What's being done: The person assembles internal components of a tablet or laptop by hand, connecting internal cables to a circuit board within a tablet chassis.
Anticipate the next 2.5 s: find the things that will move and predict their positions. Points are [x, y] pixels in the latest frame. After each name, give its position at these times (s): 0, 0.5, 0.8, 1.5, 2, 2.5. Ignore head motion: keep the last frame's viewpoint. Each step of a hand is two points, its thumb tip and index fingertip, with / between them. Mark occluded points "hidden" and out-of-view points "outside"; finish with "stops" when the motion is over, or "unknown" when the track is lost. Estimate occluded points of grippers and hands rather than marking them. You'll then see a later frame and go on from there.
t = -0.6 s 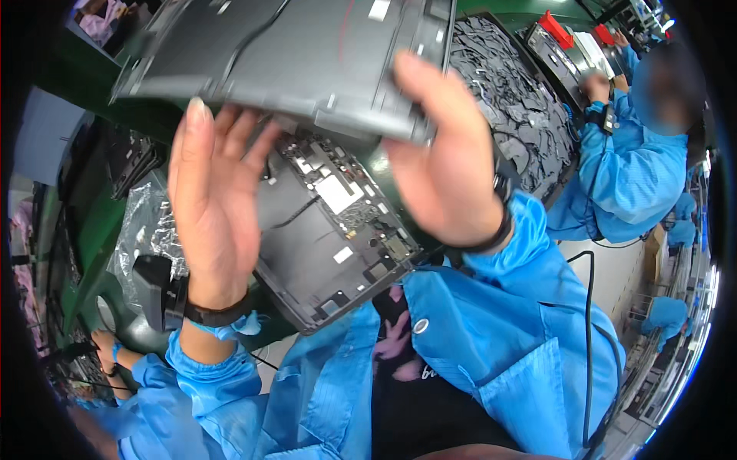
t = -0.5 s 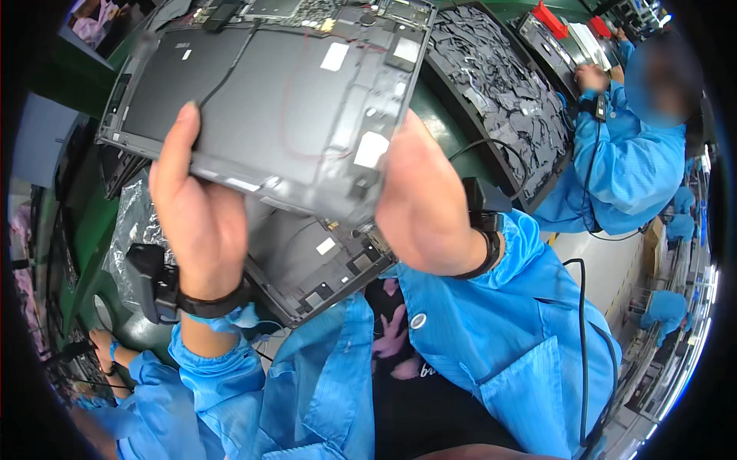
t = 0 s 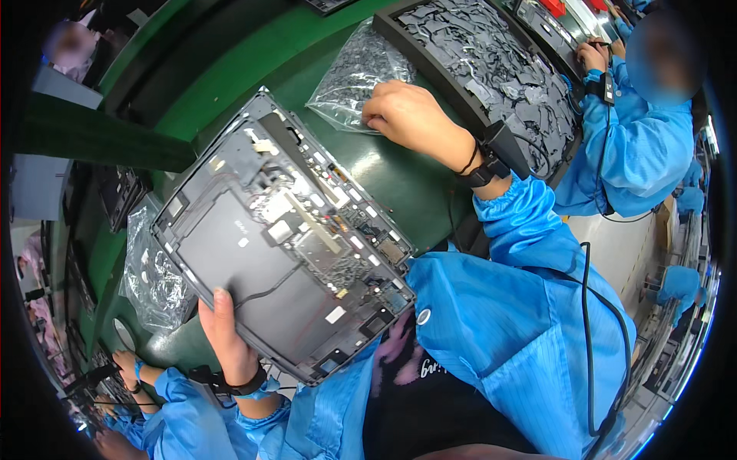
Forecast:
left hand: [213, 290]/[216, 271] [195, 238]/[183, 213] [256, 187]/[247, 149] [162, 251]/[159, 240] [178, 220]/[176, 216] [175, 218]/[175, 212]
right hand: [375, 120]/[373, 116] [372, 113]/[369, 109] [293, 98]/[290, 95] [269, 115]/[266, 109] [271, 120]/[270, 113] [276, 117]/[268, 108]

